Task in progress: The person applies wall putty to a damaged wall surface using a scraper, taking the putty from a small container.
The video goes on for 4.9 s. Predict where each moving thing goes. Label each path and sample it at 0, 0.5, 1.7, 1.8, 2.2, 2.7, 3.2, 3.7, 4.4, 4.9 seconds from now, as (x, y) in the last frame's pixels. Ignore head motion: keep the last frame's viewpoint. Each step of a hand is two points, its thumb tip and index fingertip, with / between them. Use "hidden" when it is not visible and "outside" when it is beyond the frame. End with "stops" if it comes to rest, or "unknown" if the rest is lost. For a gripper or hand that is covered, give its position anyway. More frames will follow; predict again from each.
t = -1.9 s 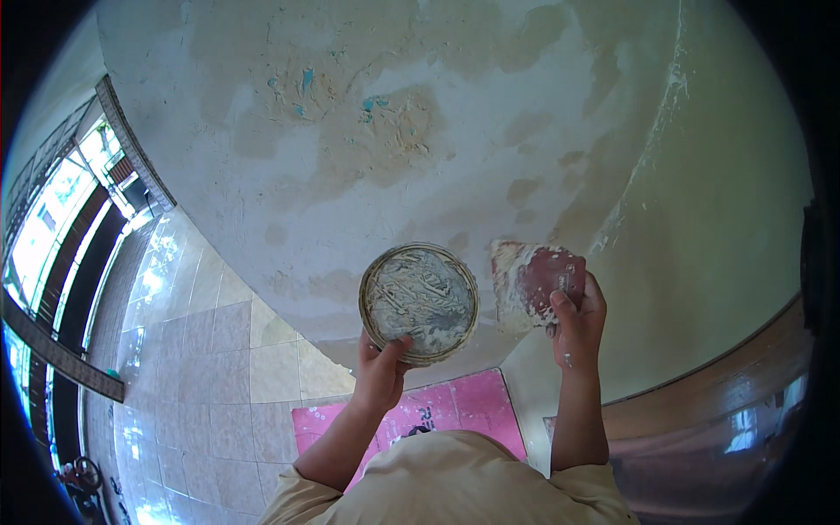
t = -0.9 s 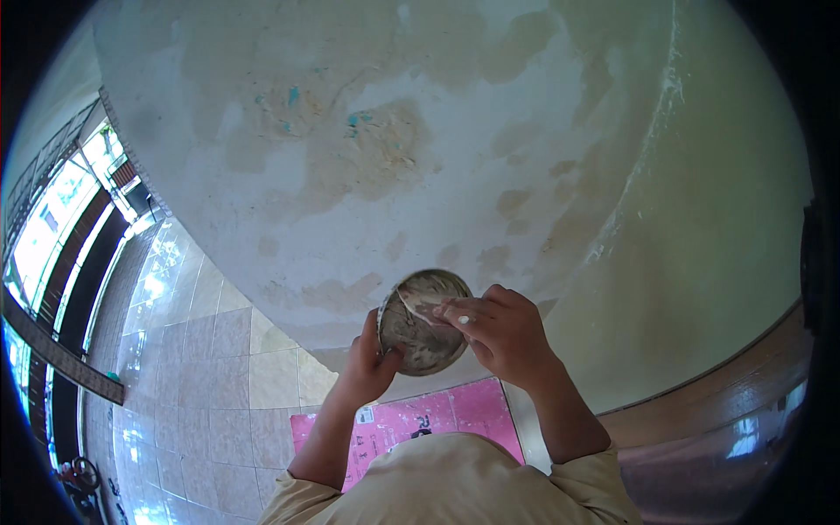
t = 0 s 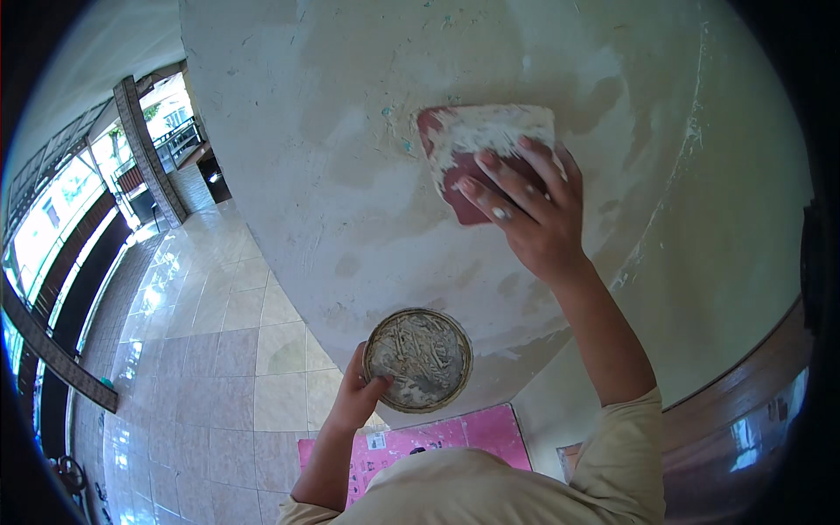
round container lid with putty: (428, 362) (414, 367) (404, 380) (399, 381) (399, 383) (400, 384) stops
red plastic putty scraper: (483, 157) (474, 185) (485, 184) (493, 200) (492, 208) (520, 167) (512, 123) (508, 102) (472, 104) (461, 75)
right hand: (483, 204)/(464, 184) (471, 225)/(453, 207) (483, 225)/(459, 206) (490, 233)/(466, 215) (505, 249)/(495, 230) (551, 157)/(559, 142) (535, 115)/(539, 99) (526, 96)/(528, 80) (491, 82)/(500, 68) (475, 70)/(487, 57)

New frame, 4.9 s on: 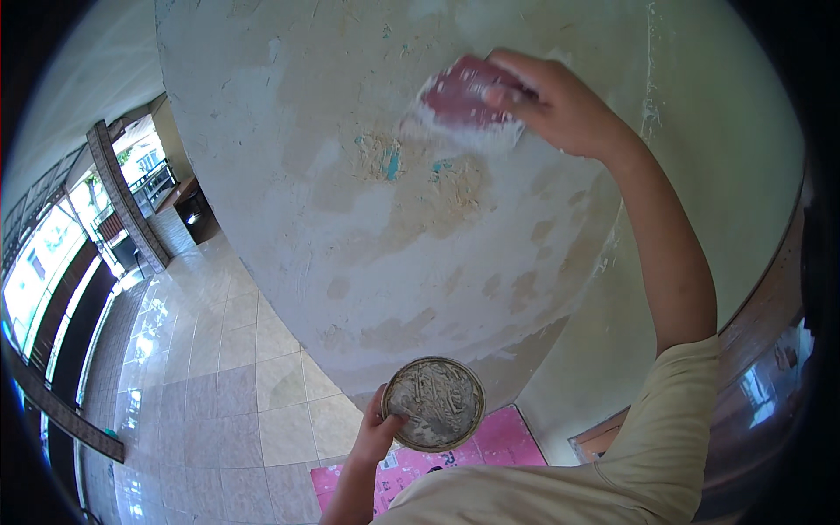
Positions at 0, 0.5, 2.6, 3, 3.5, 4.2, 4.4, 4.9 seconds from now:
round container lid with putty: (433, 404) (434, 404) (430, 405) (431, 406) (430, 382) (441, 367) (451, 356) (492, 329)
red plastic putty scraper: (467, 102) (461, 100) (453, 165) (498, 163) (551, 331) (574, 347) (565, 352) (588, 344)
left hand: (403, 416)/(403, 386) (404, 416)/(404, 386) (402, 417)/(404, 388) (402, 418)/(401, 387) (404, 403)/(392, 379) (411, 398)/(391, 363) (425, 393)/(399, 361) (479, 368)/(448, 348)
right hand: (483, 98)/(489, 83) (478, 101)/(483, 86) (485, 143)/(497, 139) (522, 143)/(519, 148) (581, 324)/(574, 303) (601, 334)/(594, 319) (595, 338)/(587, 326) (613, 337)/(611, 317)

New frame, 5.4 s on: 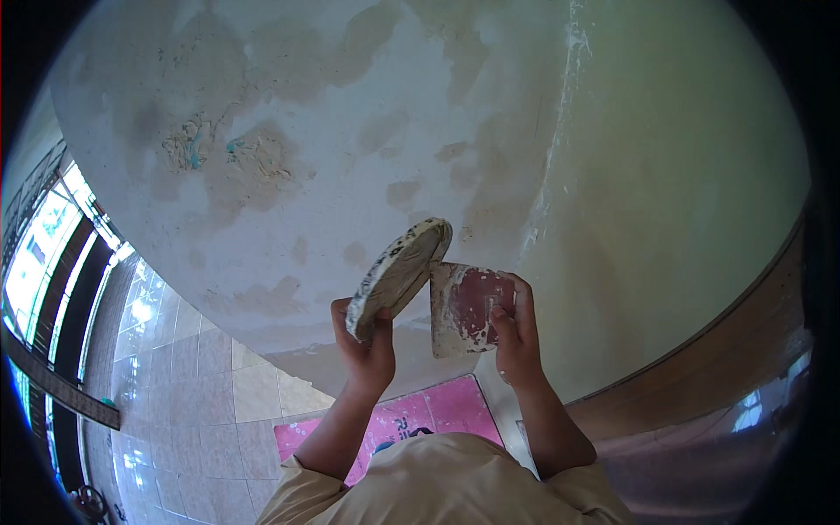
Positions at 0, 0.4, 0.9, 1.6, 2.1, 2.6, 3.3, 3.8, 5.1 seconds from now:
round container lid with putty: (400, 277) (417, 283) (412, 287) (408, 292) (340, 306) (329, 358) (325, 364) stops
red plastic putty scraper: (470, 308) (465, 300) (470, 292) (478, 286) (428, 271) (399, 231) (312, 162) (308, 161) (356, 196)
left hand: (379, 309)/(363, 304) (401, 317)/(389, 314) (405, 319)/(394, 314) (395, 327)/(382, 320) (330, 339)/(320, 314) (317, 385)/(321, 366) (306, 386)/(313, 366) (305, 385)/(313, 365) (301, 379)/(308, 358)
right hand: (497, 306)/(501, 273) (494, 299)/(501, 267) (497, 289)/(507, 258) (499, 286)/(511, 255) (452, 281)/(447, 260) (425, 251)/(428, 226) (315, 199)/(287, 185) (308, 196)/(280, 181) (359, 222)/(359, 199)

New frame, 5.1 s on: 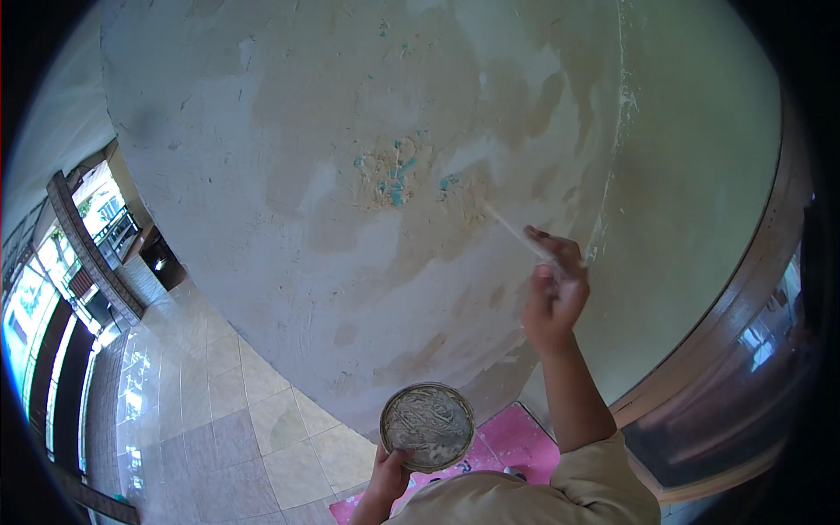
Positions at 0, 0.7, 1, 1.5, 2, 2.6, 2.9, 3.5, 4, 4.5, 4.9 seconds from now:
round container lid with putty: (427, 427) (434, 415) (435, 377) (468, 364) (483, 363) (489, 363) (486, 362) (488, 354) stops
red plastic putty scraper: (528, 241) (534, 310) (534, 318) (533, 323) (554, 302) (552, 303) (546, 299) (558, 312) (555, 310) (536, 316) (538, 309)
left hand: (409, 451)/(407, 428) (408, 442)/(400, 408) (412, 414)/(386, 374) (448, 402)/(421, 360) (463, 400)/(438, 358) (469, 396)/(443, 357) (467, 395)/(440, 355) (470, 384)/(449, 350) stops
right hand: (534, 265)/(535, 243) (559, 317)/(554, 299) (559, 324)/(552, 309) (545, 348)/(545, 328) (572, 324)/(564, 306) (572, 320)/(564, 305) (569, 319)/(558, 302) (568, 325)/(559, 305) (567, 328)/(556, 308) stops

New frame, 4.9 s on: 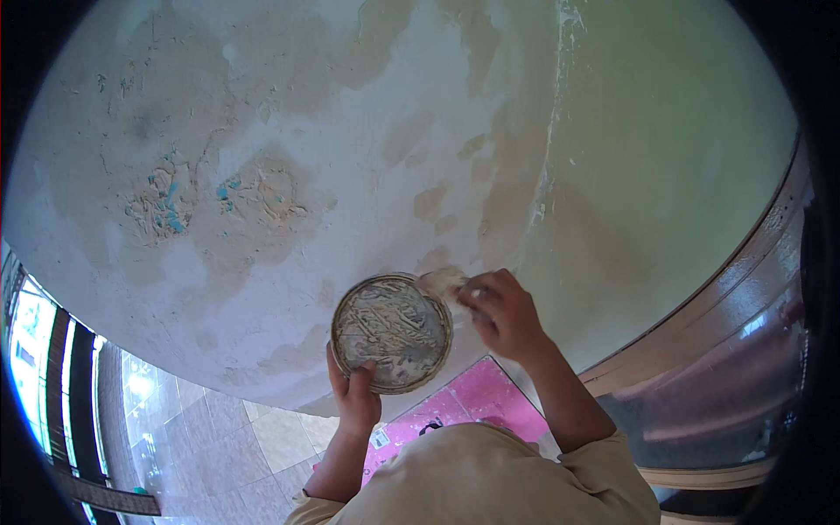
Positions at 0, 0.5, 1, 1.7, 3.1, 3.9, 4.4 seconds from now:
round container lid with putty: (391, 332) (370, 330) (376, 337) (389, 349) (365, 371) (362, 377) (360, 381)
red plastic putty scraper: (448, 286) (459, 331) (452, 320) (454, 275) (304, 143) (324, 142) (312, 142)
left hand: (365, 366)/(347, 332) (358, 370)/(321, 346) (370, 378)/(336, 363) (372, 383)/(348, 362) (349, 400)/(331, 381) (343, 401)/(329, 380) (341, 405)/(327, 384)
right hand: (481, 312)/(463, 293) (482, 328)/(467, 309) (472, 317)/(459, 298) (475, 290)/(457, 266) (338, 172)/(291, 168) (338, 181)/(300, 174) (332, 180)/(293, 174)

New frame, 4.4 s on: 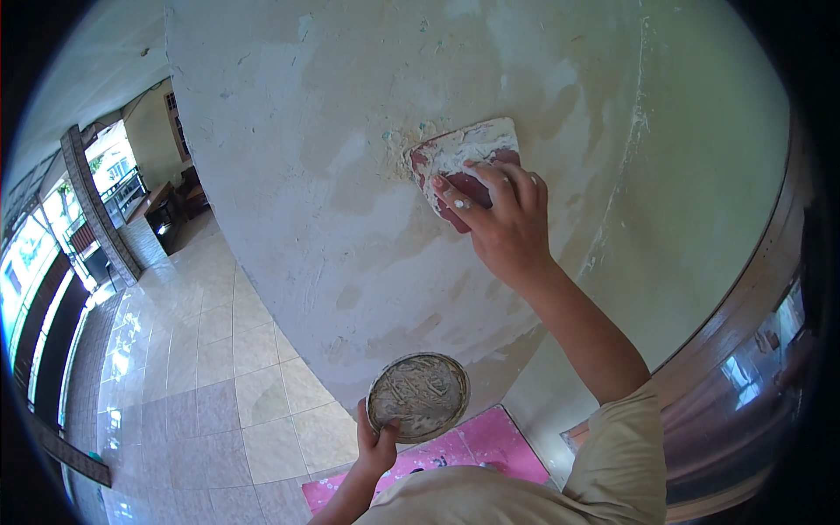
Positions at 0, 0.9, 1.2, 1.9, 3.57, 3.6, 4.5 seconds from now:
round container lid with putty: (417, 398) (409, 400) (407, 401) (404, 402) (401, 404) stops
red plastic putty scraper: (465, 168) (460, 175) (472, 159) (443, 231) (450, 204) (439, 227) (539, 232)
left hand: (392, 419)/(382, 397) (384, 422)/(373, 399) (383, 423)/(371, 398) (380, 422)/(368, 398) (378, 425)/(368, 401) stops
right hand: (469, 205)/(444, 189) (469, 214)/(439, 195) (481, 210)/(452, 178) (444, 269)/(424, 245) (461, 237)/(445, 201) (453, 261)/(434, 232) (524, 259)/(530, 230)

